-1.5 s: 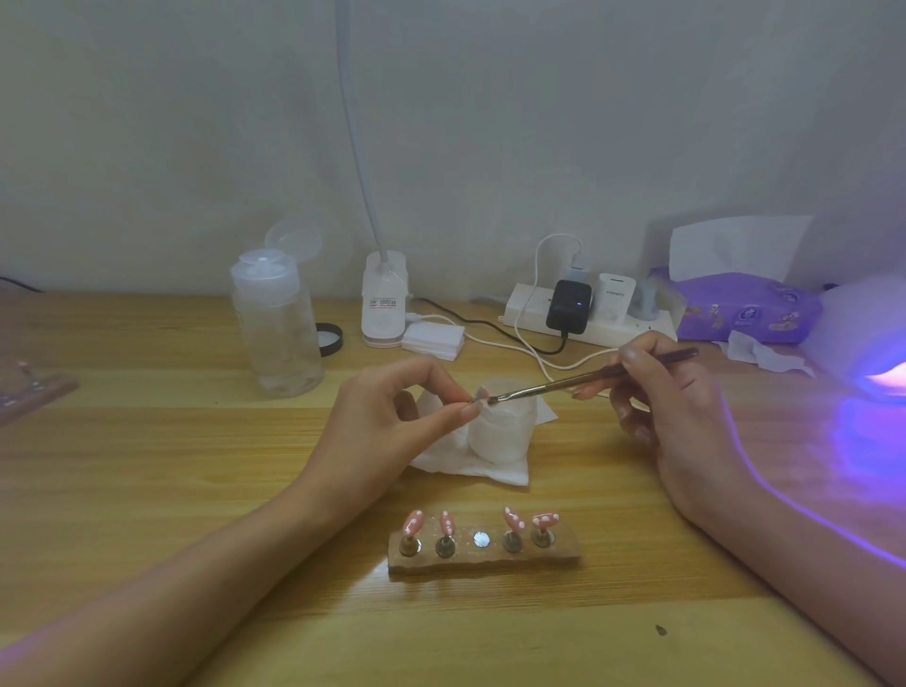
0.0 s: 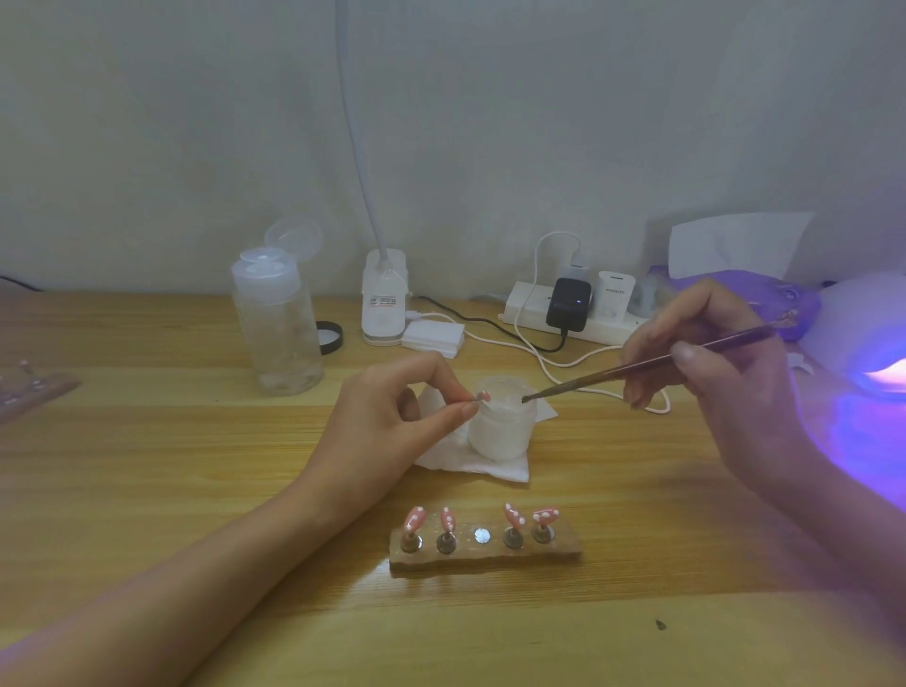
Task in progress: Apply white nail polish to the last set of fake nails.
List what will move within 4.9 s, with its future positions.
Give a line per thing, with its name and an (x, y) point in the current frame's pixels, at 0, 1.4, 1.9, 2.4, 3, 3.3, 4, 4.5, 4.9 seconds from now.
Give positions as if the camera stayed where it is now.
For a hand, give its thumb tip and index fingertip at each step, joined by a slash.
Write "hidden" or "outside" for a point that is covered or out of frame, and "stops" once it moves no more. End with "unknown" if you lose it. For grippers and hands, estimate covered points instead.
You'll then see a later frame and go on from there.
thin brown nail brush: (651, 364) (600, 373) (603, 372) (605, 370) (625, 353) (586, 334) (597, 360) (595, 363) (588, 371)
pink dotted fake nail on peg: (483, 398) (484, 520) stops
pink dotted fake nail on peg: (514, 525) (514, 525) (514, 525) (514, 523) (511, 497) (461, 344) (472, 372) (480, 393) (481, 396)
left hand: (474, 407)/(462, 414) (498, 528)/(496, 527) (496, 529)/(496, 514) (519, 539)/(515, 534) (520, 501)/(513, 496) (483, 358)/(461, 357) (466, 383)/(467, 381) (469, 401)/(465, 404) (470, 401)/(465, 406)
right hand: (668, 340)/(656, 334) (650, 339)/(647, 349) (656, 335)/(652, 347) (656, 334)/(653, 344) (655, 309)/(667, 339) (590, 287)/(612, 317) (624, 319)/(632, 346) (632, 327)/(625, 350) (623, 331)/(622, 361)

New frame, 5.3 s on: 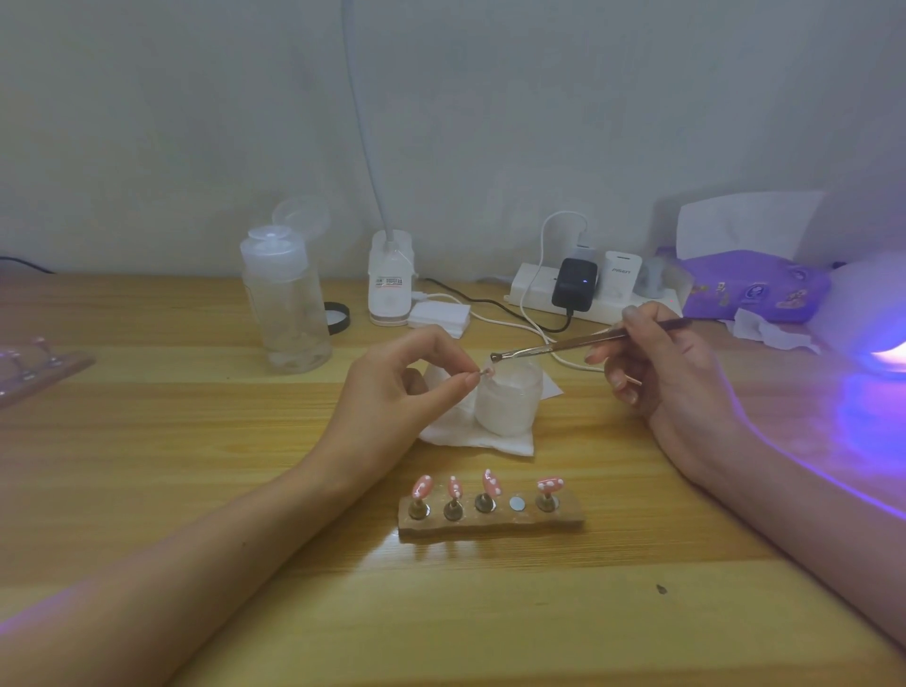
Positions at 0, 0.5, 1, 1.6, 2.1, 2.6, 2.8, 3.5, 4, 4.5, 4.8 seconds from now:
right hand: (631, 303)/(632, 336) (624, 304)/(630, 336) (622, 308)/(627, 335) (624, 302)/(627, 336) (623, 305)/(629, 336) (615, 307)/(623, 341) (624, 304)/(632, 334) (615, 315)/(622, 341) (616, 306)/(626, 338) (623, 309)/(633, 335) (622, 312)/(628, 336)

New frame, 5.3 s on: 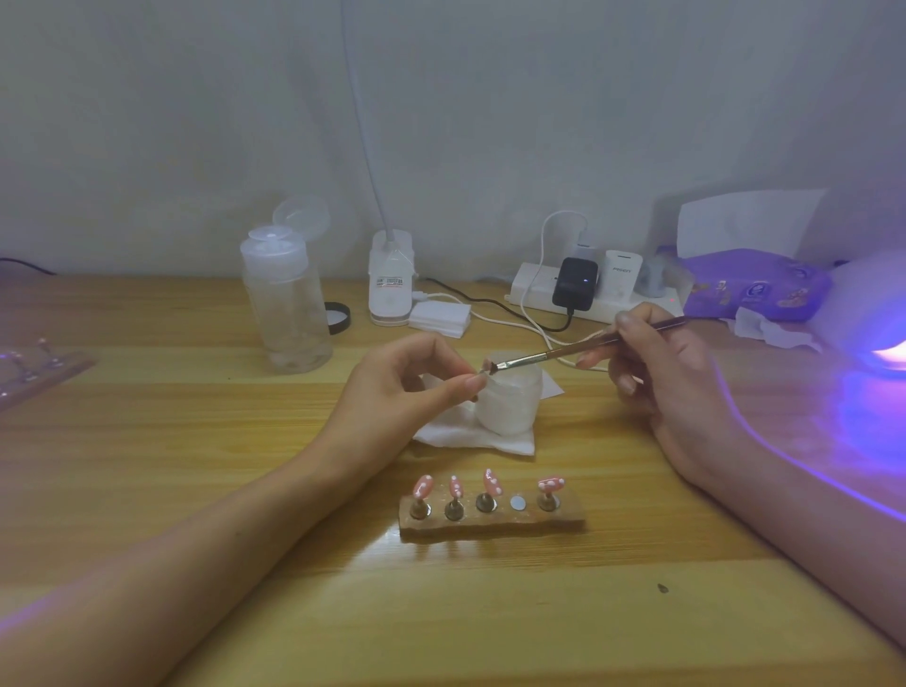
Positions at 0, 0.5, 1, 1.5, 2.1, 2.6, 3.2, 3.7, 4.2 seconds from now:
right hand: (616, 308)/(618, 338) (628, 297)/(631, 331) (626, 302)/(629, 335) (623, 308)/(624, 333) (625, 307)/(622, 331) (627, 306)/(625, 333) (629, 306)/(627, 333) (622, 312)/(620, 338) (635, 308)/(634, 334)

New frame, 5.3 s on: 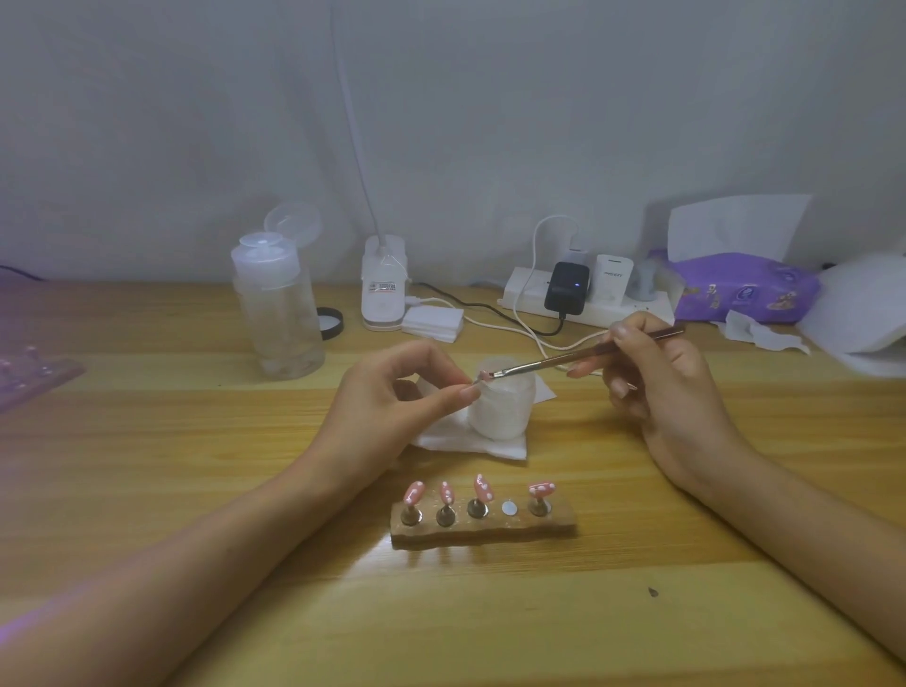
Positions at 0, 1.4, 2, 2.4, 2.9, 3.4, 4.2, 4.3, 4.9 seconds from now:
thin brown nail brush: (587, 353) (584, 352) (583, 354) (586, 347) (582, 352) (587, 353) (609, 346) (623, 340) (665, 349)
right hand: (615, 321)/(612, 343) (610, 319)/(612, 341) (612, 320)/(613, 344) (617, 315)/(620, 341) (611, 319)/(612, 346) (610, 321)/(610, 346) (638, 313)/(638, 336) (653, 305)/(655, 328) (675, 322)/(670, 323)

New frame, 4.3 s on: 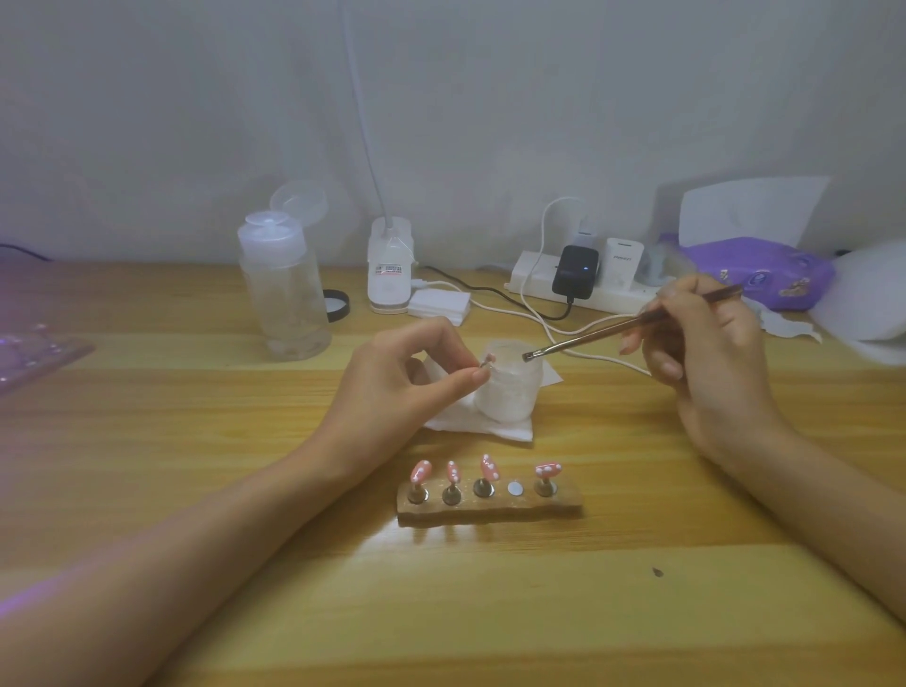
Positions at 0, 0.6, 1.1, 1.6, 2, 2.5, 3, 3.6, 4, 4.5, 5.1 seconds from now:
thin brown nail brush: (633, 323) (676, 331) (654, 323) (644, 329) (625, 336) stops
pink dotted fake nail on peg: (488, 361) (489, 363) (429, 315) (485, 294) (541, 453) (539, 491) (532, 489) (522, 483) (516, 475) (515, 471) (516, 479)
left hand: (483, 375)/(468, 384) (485, 374)/(470, 381) (450, 312)/(449, 313) (510, 293)/(488, 300) (558, 457)/(544, 445) (573, 505)/(547, 460) (557, 503)/(544, 463) (554, 495)/(538, 465) (552, 489)/(533, 470) (556, 483)/(525, 471) (579, 474)/(560, 460)
right hand: (664, 288)/(666, 310) (687, 304)/(682, 305) (686, 301)/(687, 305) (672, 303)/(669, 305) (663, 301)/(661, 305) (655, 300)/(652, 312) stops

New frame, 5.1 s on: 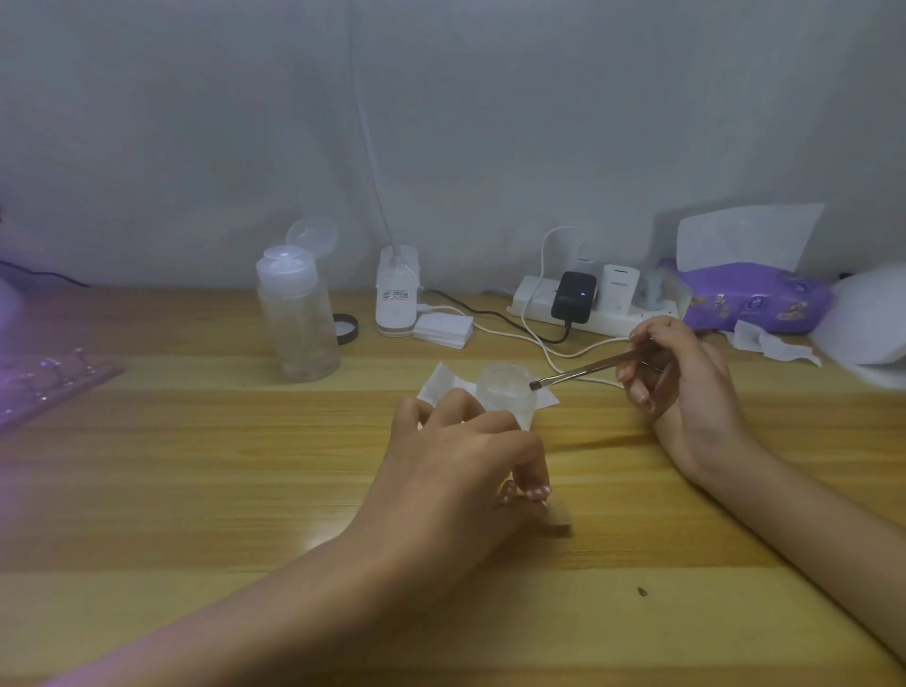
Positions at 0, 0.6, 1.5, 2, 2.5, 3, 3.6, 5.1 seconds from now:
thin brown nail brush: (613, 363) (601, 329) (592, 343) (597, 349) (586, 354) stops
pink dotted fake nail on peg: (537, 494) (457, 314) (465, 358) (483, 378) stops
left hand: (567, 495)/(549, 481) (478, 318)/(471, 323) (460, 364)/(466, 359) (472, 386)/(465, 388) (475, 385)/(463, 388) (473, 385)/(464, 387) (473, 384)/(462, 391) (481, 392)/(468, 398)
right hand: (648, 323)/(639, 340) (622, 287)/(624, 316) (613, 301)/(612, 327) (633, 315)/(622, 340) (621, 313)/(619, 342) (611, 316)/(608, 344) (621, 314)/(614, 343) (622, 314)/(614, 345)

